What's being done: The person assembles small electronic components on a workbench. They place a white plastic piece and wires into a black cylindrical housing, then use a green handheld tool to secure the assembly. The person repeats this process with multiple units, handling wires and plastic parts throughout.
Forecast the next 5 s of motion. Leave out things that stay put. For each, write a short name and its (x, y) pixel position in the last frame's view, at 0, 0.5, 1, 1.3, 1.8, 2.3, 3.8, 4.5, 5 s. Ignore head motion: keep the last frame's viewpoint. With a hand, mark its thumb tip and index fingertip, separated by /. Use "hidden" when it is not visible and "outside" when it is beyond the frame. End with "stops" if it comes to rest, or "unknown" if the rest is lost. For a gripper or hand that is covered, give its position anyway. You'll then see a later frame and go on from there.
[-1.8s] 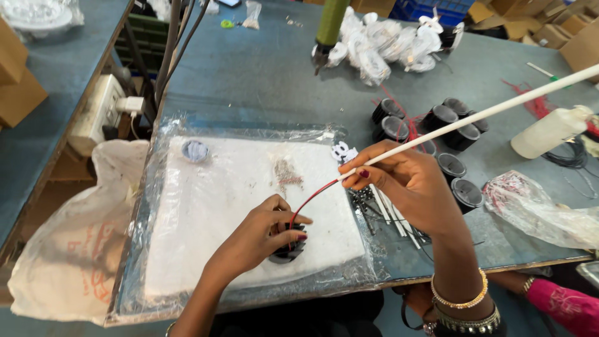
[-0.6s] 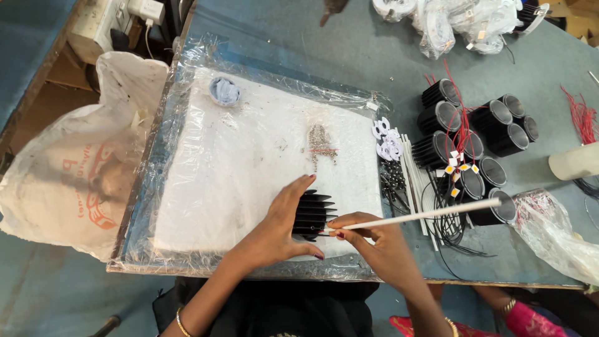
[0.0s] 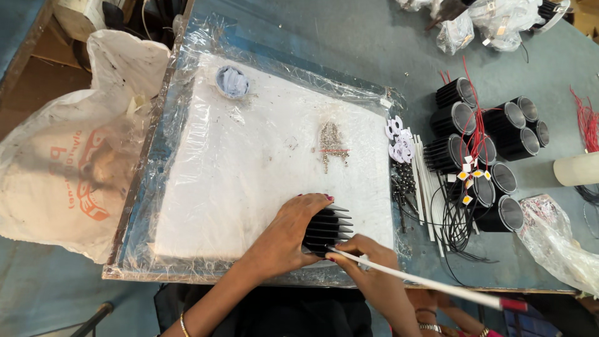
black finned lamp housing: (325, 230) (325, 231) (325, 233) (323, 233) (326, 237) (325, 236) (353, 276) (343, 287) (323, 296)
white wire sleeve: (416, 279) (419, 269) (412, 285) (417, 278) (380, 302) (396, 302) (345, 202) (353, 211) (346, 220)
left hand: (328, 260)/(330, 200) (327, 261)/(330, 200) (327, 260)/(330, 202) (325, 262)/(331, 203) (324, 262)/(334, 209) (321, 264)/(332, 207) (351, 278)/(346, 235) (335, 278)/(340, 247) (318, 289)/(324, 255)
right hand: (333, 258)/(339, 248) (342, 251)/(353, 256) (339, 255)/(349, 256) (338, 260)/(341, 252) (341, 263)/(348, 273) (344, 267)/(349, 257) (380, 282)/(371, 248) (360, 296)/(361, 253) (354, 275)/(340, 249)

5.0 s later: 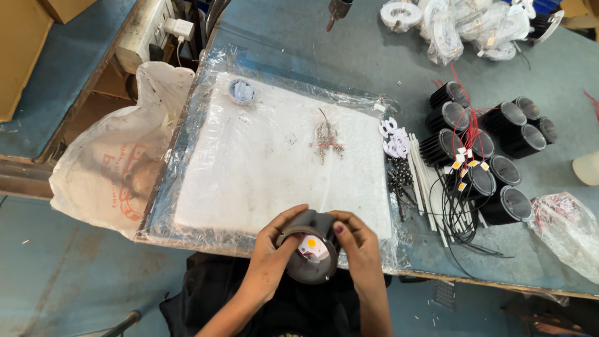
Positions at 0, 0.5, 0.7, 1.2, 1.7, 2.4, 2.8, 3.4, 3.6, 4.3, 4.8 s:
black finned lamp housing: (310, 247) (307, 249) (303, 244) (292, 231) (238, 234) (282, 240) (293, 237) (263, 213) (260, 208) (288, 186) (314, 185)
white wire sleeve: (328, 181) (328, 182) (327, 177) (326, 174) (306, 183) (346, 193) (359, 191) (365, 221) (364, 216) (325, 233) (338, 228)
left hand: (303, 236)/(309, 209) (293, 251)/(299, 214) (288, 246)/(295, 212) (282, 219)/(290, 199) (224, 224)/(242, 200) (270, 229)/(277, 202) (283, 223)/(294, 202) (260, 196)/(290, 191) (266, 193)/(296, 188) (277, 189)/(293, 183) (316, 213)/(310, 159)
right hand: (336, 226)/(329, 215) (321, 260)/(322, 209) (317, 256)/(317, 208) (309, 244)/(314, 195) (356, 165)/(346, 150) (395, 172)/(388, 179) (409, 173)/(388, 167) (318, 206)/(312, 199) (319, 201)/(312, 194) (281, 221)/(323, 177) (314, 219)/(325, 185)

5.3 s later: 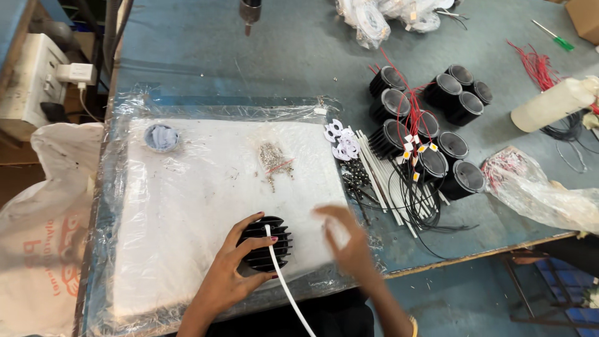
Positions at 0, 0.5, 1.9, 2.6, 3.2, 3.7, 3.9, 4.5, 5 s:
white wire sleeve: (284, 284) (288, 291) (288, 297) (289, 288) (274, 260) (283, 282) stops
green electric screwdriver: (250, 11) (250, 11) (250, 11) (250, 11) (250, 11) (335, 43) (352, 151) (336, 171) (323, 179)
left hand: (276, 278)/(276, 242) (273, 280)/(276, 245) (271, 283)/(274, 246) (262, 233)/(267, 222) (260, 228)/(263, 223) (260, 233)/(263, 225) stops
right hand: (327, 224)/(319, 213) (356, 168)/(358, 164) (280, 233)/(273, 226) (276, 239)/(269, 233) outside (360, 73)/(298, 86) (372, 191)/(310, 162) (357, 205)/(312, 174) (331, 218)/(302, 175)

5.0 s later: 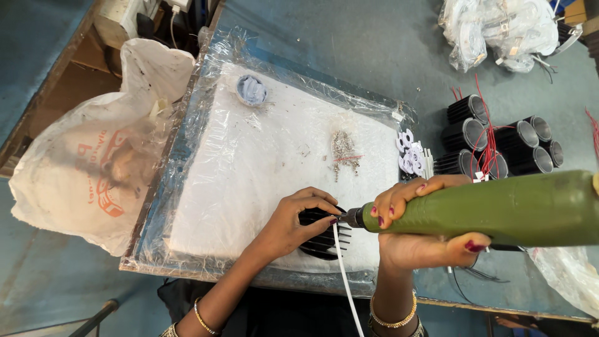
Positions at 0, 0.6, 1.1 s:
white wire sleeve: (344, 279) (346, 288) (345, 291)
green electric screwdriver: (487, 209) (480, 204) (483, 195)
right hand: (494, 254)/(427, 189) (484, 257)/(416, 194) (498, 245)/(421, 194)

